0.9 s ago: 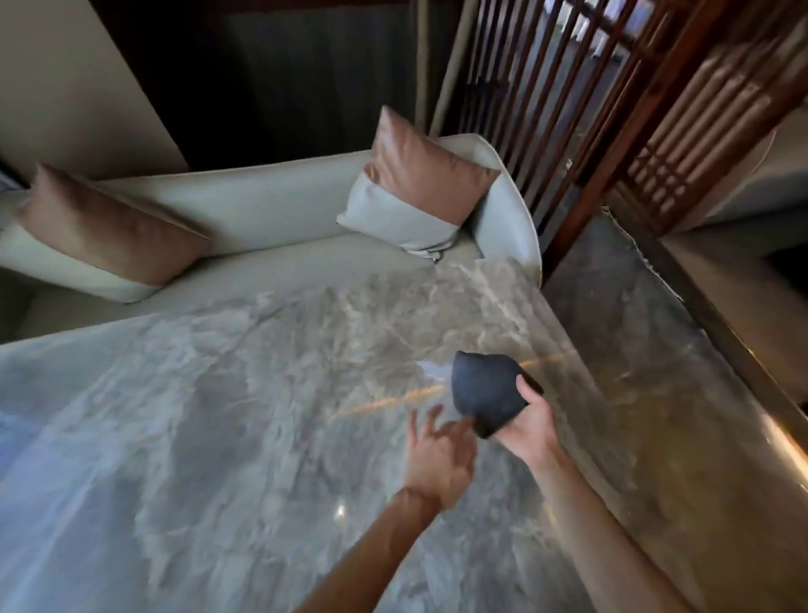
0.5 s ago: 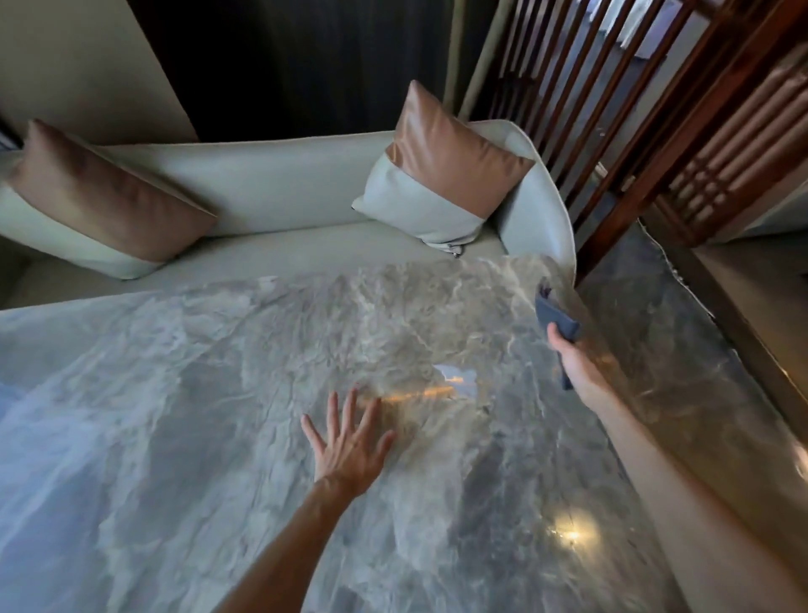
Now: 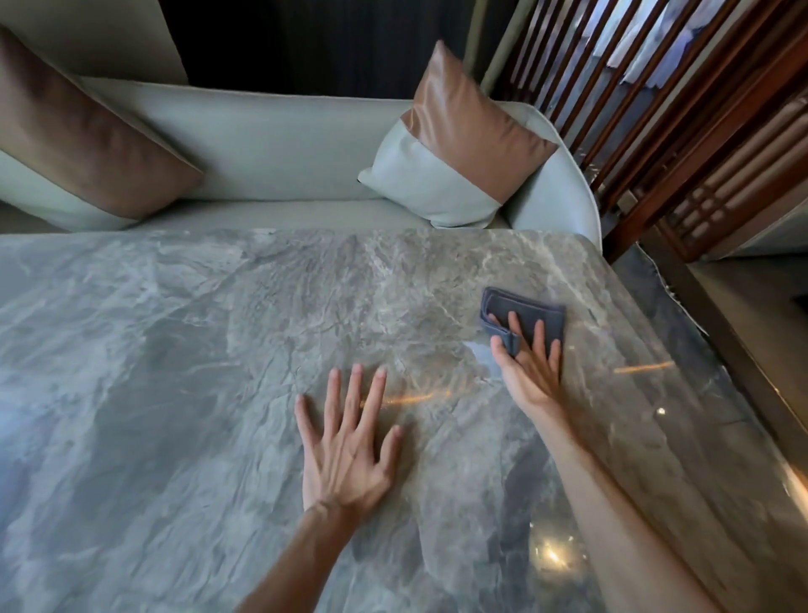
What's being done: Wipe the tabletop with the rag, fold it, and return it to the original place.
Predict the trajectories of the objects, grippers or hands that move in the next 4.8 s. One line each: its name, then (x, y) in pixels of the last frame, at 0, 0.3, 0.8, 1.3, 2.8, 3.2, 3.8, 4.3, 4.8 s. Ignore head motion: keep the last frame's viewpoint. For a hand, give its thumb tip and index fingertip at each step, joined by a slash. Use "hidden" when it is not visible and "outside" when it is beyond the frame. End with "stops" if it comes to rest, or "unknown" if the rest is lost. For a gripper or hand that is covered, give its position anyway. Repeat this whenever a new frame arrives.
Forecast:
dark gray folded rag: (521, 322) (449, 411) (421, 396) (463, 356) (515, 348) (287, 470) outside outside outside
left hand: (393, 425)/(374, 371) (383, 429)/(367, 374) (375, 425)/(367, 375) (385, 440)/(378, 389) (376, 422)/(354, 366) (217, 446)/(197, 400) outside outside outside
right hand: (494, 340)/(507, 315) (438, 463)/(425, 418) (397, 438)/(390, 395) (430, 380)/(428, 345) (472, 363)/(477, 336) (248, 534)/(239, 489) outside outside outside

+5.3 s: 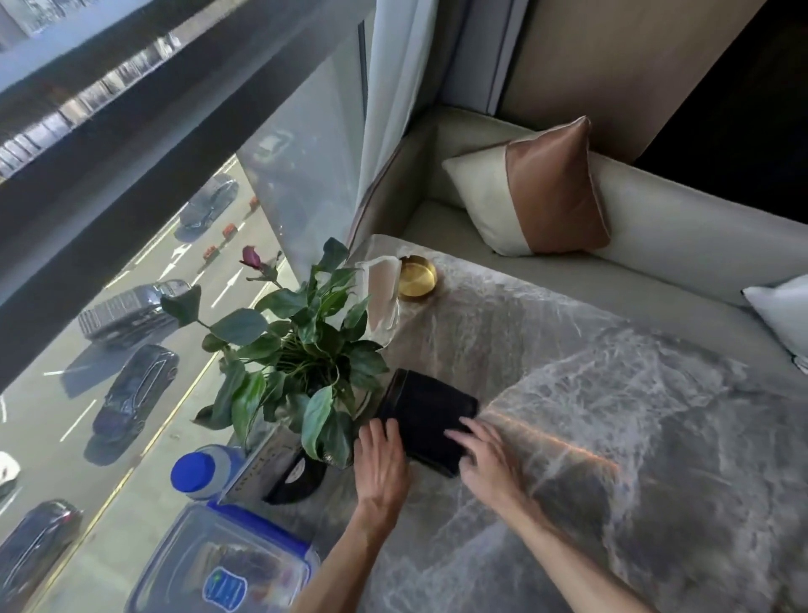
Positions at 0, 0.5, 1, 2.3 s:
left hand: (393, 458)/(393, 440) (397, 433)/(389, 412) (406, 379)/(400, 365) (414, 440)/(411, 391)
right hand: (467, 455)/(446, 426) (474, 408)/(476, 401) (471, 397)/(476, 399) (433, 460)/(455, 405)

